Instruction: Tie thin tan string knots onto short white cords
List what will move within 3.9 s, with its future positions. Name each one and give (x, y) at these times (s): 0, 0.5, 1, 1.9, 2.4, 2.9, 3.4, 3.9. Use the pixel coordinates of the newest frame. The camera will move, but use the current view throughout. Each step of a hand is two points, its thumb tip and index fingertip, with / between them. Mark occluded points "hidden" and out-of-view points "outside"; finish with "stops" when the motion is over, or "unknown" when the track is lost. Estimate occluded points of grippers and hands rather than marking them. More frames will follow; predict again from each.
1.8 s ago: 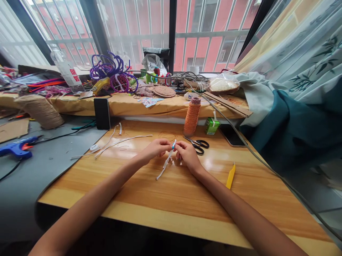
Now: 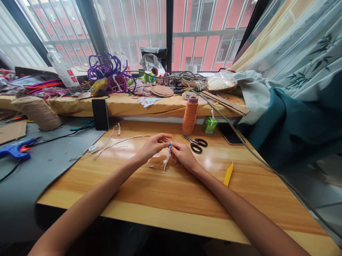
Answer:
short white cords: (168, 156) (170, 156) (177, 149) (174, 149) (173, 147) (173, 150) (172, 153) (168, 152)
left hand: (172, 144)/(172, 138) (170, 145)/(172, 144) (168, 142)/(169, 141) stops
right hand: (169, 146)/(171, 154) (169, 147)/(166, 154) (171, 141)/(168, 145) (172, 138)/(165, 150) (169, 143)/(168, 149) (169, 146)/(164, 149) (167, 149)/(162, 150) (168, 144)/(166, 150)

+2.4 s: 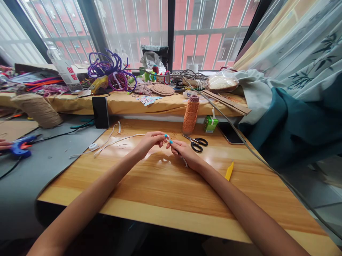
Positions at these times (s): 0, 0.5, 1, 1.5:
short white cords: (173, 146) (173, 148) (173, 152) (168, 151)
right hand: (170, 142)/(168, 148) (169, 145)/(164, 148) (168, 148)/(162, 148) (169, 143)/(166, 149)

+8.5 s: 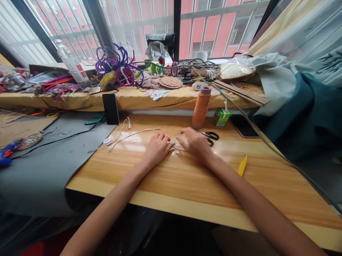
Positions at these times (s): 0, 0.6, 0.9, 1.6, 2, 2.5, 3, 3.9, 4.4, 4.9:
short white cords: (178, 147) (180, 147) (182, 145) (179, 139) (183, 146) (185, 148) (183, 152) (181, 153) (182, 150) (181, 149)
left hand: (172, 144)/(169, 143) (175, 139)/(176, 142) (177, 137)/(184, 131) (173, 130)/(175, 130) (176, 135)/(175, 138) (177, 134)/(178, 137) (179, 138)/(180, 138) (179, 137)/(178, 140) (177, 136)/(177, 139) (177, 136)/(177, 136)
right hand: (178, 140)/(179, 135) (178, 142)/(178, 151) (179, 143)/(179, 151) (183, 143)/(181, 148) (182, 145)/(176, 148) (181, 146)/(177, 146) (180, 145)/(177, 149) (178, 146)/(175, 150) (182, 144)/(182, 148) (179, 147)/(178, 151)

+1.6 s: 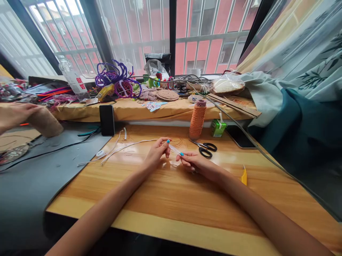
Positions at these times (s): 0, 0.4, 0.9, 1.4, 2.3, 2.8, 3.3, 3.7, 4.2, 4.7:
short white cords: (176, 151) (180, 159) (182, 161) (180, 164) (178, 166) (180, 162) (178, 161) (178, 163) stops
left hand: (170, 141)/(171, 141) (173, 147)/(172, 150) (173, 146)/(175, 148) (176, 149)/(176, 149) (175, 149)/(175, 152) (174, 148)/(174, 151) (173, 147)/(173, 148) (173, 147)/(174, 149) stops
right hand: (180, 155)/(178, 160) (179, 157)/(173, 160) (178, 158)/(174, 159) (177, 157)/(174, 161) (175, 159)/(171, 162) (179, 156)/(179, 160) (176, 159)/(175, 164) (174, 161)/(178, 165) (173, 162)/(180, 165) (173, 164)/(174, 167)

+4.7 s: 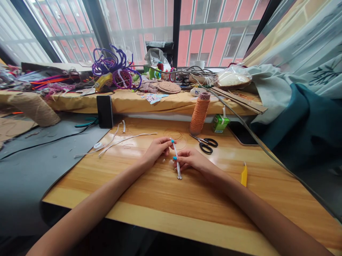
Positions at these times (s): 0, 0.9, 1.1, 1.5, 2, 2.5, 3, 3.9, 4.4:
short white cords: (177, 159) (177, 163) (178, 157) (181, 154) (181, 154) (179, 158) (178, 159) (179, 161) (182, 165)
left hand: (175, 142)/(176, 143) (178, 145)/(180, 147) (173, 145)/(178, 140) (175, 157)/(182, 155) (175, 157)/(180, 159) (177, 145)/(177, 146) (177, 145)/(175, 144) (176, 144)/(175, 145) (177, 148)/(177, 149)
right hand: (172, 158)/(174, 161) (175, 155)/(173, 157) (179, 149)/(176, 151) (181, 148)/(179, 148) (180, 147)/(179, 152) (177, 151)/(176, 158) (178, 154)/(177, 161) (175, 154)/(174, 160) (177, 158)/(176, 165)

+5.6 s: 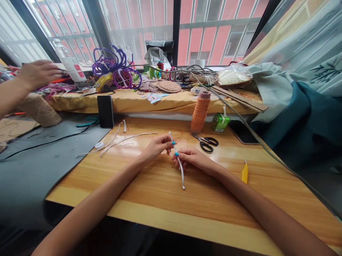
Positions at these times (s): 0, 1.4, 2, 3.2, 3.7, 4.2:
short white cords: (178, 160) (177, 150) (178, 157) (181, 158) (182, 153) (181, 152)
right hand: (176, 155)/(173, 161) (177, 151)/(174, 155) (176, 153)/(173, 155) (177, 152)/(173, 156) (178, 148)/(175, 152) (178, 148)/(176, 154)

